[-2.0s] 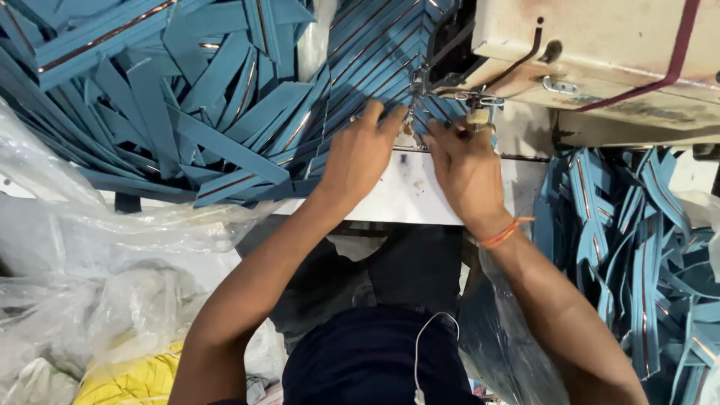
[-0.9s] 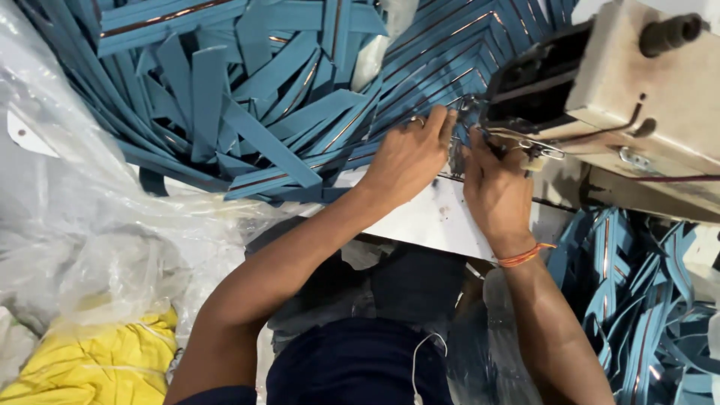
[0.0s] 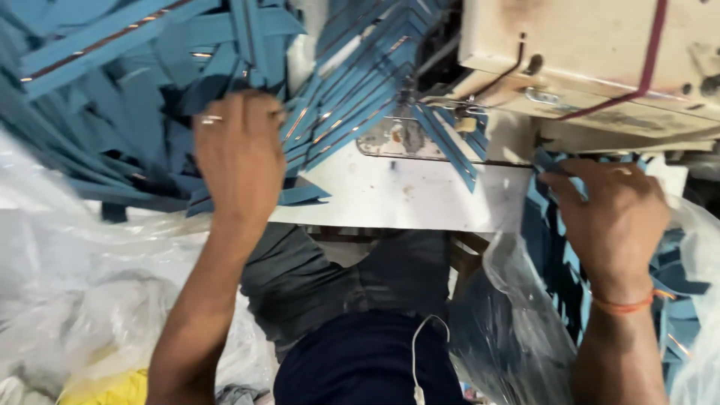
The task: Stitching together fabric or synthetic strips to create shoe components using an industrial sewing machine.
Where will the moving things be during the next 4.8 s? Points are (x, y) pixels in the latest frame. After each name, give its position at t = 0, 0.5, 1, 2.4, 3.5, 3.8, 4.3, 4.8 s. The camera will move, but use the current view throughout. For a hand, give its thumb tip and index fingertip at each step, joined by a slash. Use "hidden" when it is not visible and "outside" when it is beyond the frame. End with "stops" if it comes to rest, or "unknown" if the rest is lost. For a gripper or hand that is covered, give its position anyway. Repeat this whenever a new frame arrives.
blue strip with metallic stripe: (281, 118) (325, 150) (324, 144) (349, 132) hidden hidden hidden hidden
blue strip with metallic stripe: (551, 166) (427, 129) (425, 123) (445, 147) hidden hidden hidden hidden
blue strip with metallic stripe: hidden hidden hidden (298, 103) (321, 153) (324, 150) (322, 149) (324, 138)
blue strip with metallic stripe: hidden hidden hidden (569, 196) (434, 139) (426, 132) (424, 124) (431, 120)
left hand: (276, 120)/(271, 108) (379, 149)/(381, 122) (383, 143)/(385, 117) (312, 117)/(289, 89) (382, 141)/(386, 117) (378, 140)/(386, 110) (380, 134)/(383, 109) (379, 124)/(384, 99)
right hand: (539, 184)/(559, 173) (420, 159)/(422, 137) (416, 147)/(415, 129) (558, 204)/(567, 183) (416, 150)/(422, 128) (414, 145)/(419, 124) (413, 142)/(413, 124) (414, 132)/(414, 114)

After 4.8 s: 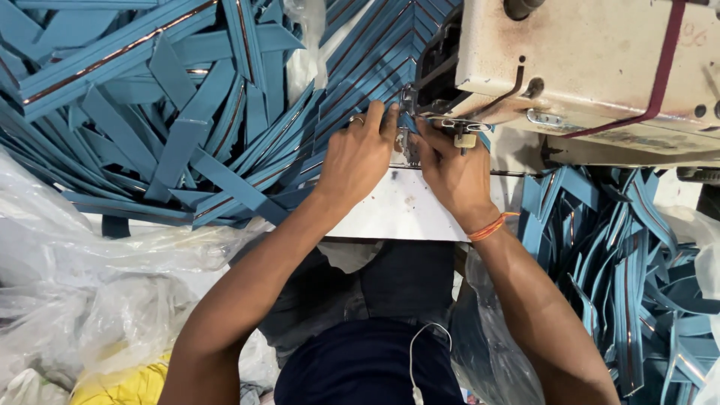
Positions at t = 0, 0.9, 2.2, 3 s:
chevron chain of stitched blue strips: (388, 56) (361, 65) (379, 60) (360, 19)
blue strip with metallic stripe: (436, 129) (430, 143) hidden hidden
blue strip with metallic stripe: hidden (271, 187) (319, 151) (337, 123)
blue strip with metallic stripe: hidden (533, 175) (425, 135) (476, 148)
left hand: (382, 131)/(388, 105) (254, 214)/(267, 195) (375, 147)/(380, 119) (393, 126)/(387, 114)
right hand: (418, 143)/(419, 123) (507, 200)/(526, 208) (412, 158)/(413, 136) (417, 142)/(435, 139)

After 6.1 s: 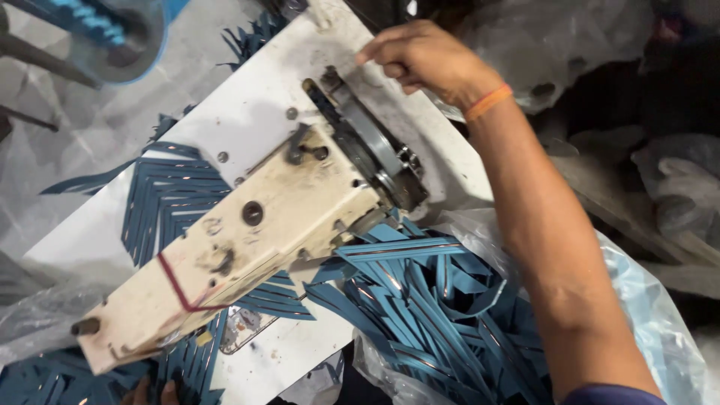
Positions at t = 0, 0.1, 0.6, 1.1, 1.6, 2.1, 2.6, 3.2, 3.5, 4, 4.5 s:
left hand: (169, 375)/(160, 371) (169, 381)/(160, 378) (380, 313)/(401, 288) outside outside outside outside/(428, 396) (363, 385)/(371, 367) (365, 372)/(373, 353) (387, 378)/(409, 357) outside/(319, 397)
right hand: (377, 65)/(362, 70) (384, 55)/(371, 63) (456, 391)/(432, 369) (395, 208)/(388, 205) (416, 182)/(419, 182) (407, 179)/(411, 178) (411, 168)/(414, 164) (409, 170)/(411, 131) (412, 172)/(407, 164) (412, 162)/(406, 151) (421, 165)/(403, 167)

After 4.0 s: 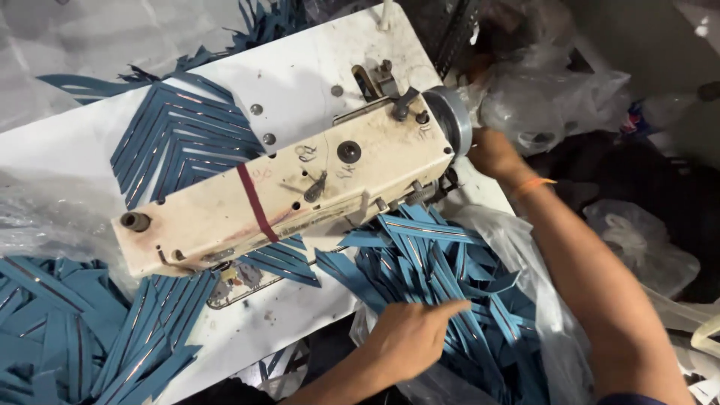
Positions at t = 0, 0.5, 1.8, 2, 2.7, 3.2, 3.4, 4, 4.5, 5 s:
left hand: (444, 318)/(463, 302) (326, 359)/(350, 342) unknown
right hand: (460, 147)/(454, 138) (489, 144)/(467, 144) (465, 161)/(458, 160) (465, 160)/(462, 161) (463, 152)/(465, 142) (469, 166)/(466, 159) (464, 155)/(463, 149) (457, 159)/(452, 150) (457, 135)/(452, 126) (465, 143)/(455, 142)

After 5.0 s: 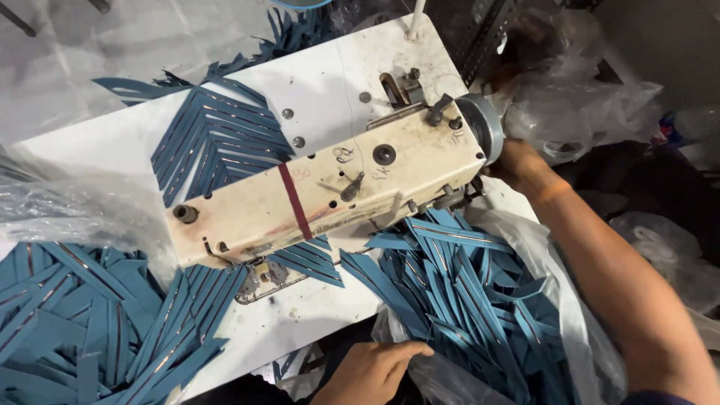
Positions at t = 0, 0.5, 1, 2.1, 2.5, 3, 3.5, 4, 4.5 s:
gray sewing machine handwheel: (484, 128) (482, 132) (488, 131) (486, 126) (482, 121) (483, 123) (495, 138) stops
left hand: (406, 360)/(425, 351) (409, 364)/(428, 357) (414, 364)/(433, 355) (410, 358)/(432, 344) (421, 347)/(442, 340) (449, 348)/(467, 343) (460, 374)/(469, 371) (476, 313)/(486, 309) (476, 335)/(483, 332)
right hand: (484, 144)/(473, 143) (471, 144)/(463, 143) (470, 145)/(462, 141) (414, 61)/(426, 39) (486, 104)/(479, 108) (477, 170)/(489, 110) (504, 151)/(502, 147) (491, 145)/(495, 141) (484, 168)/(481, 166)

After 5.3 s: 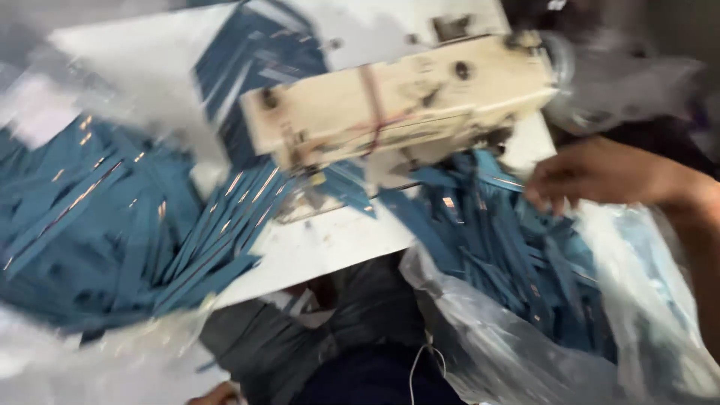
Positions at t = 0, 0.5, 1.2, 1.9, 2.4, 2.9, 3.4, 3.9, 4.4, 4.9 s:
chevron chain of stitched blue strips: (257, 68) (257, 68) (257, 68) (264, 161) stops
blue strip with metallic stripe: hidden hidden (177, 260) (238, 231) (243, 224) (241, 223) (242, 221) (241, 220) (243, 216) (245, 211)
blue strip with metallic stripe: hidden hidden (387, 181) (296, 196) (292, 195) (292, 192) (292, 191) (292, 190) (290, 186) (292, 183)
left hand: (247, 391)/(256, 387) (245, 338)/(241, 329) (174, 264)/(166, 262) (280, 222)/(270, 202) (278, 218)/(272, 200) (273, 219)/(270, 199) (275, 217)/(272, 197) (276, 214)/(272, 196) (275, 215)/(271, 192) (276, 212)/(275, 189)
right hand: (527, 190)/(532, 200) (365, 220)/(366, 211) (384, 194)/(393, 181) (301, 209)/(294, 196) (299, 209)/(291, 195) (300, 206)/(292, 192) (300, 206)/(290, 191) (299, 204)/(290, 190) (298, 202)/(290, 187) (298, 198)/(291, 184)

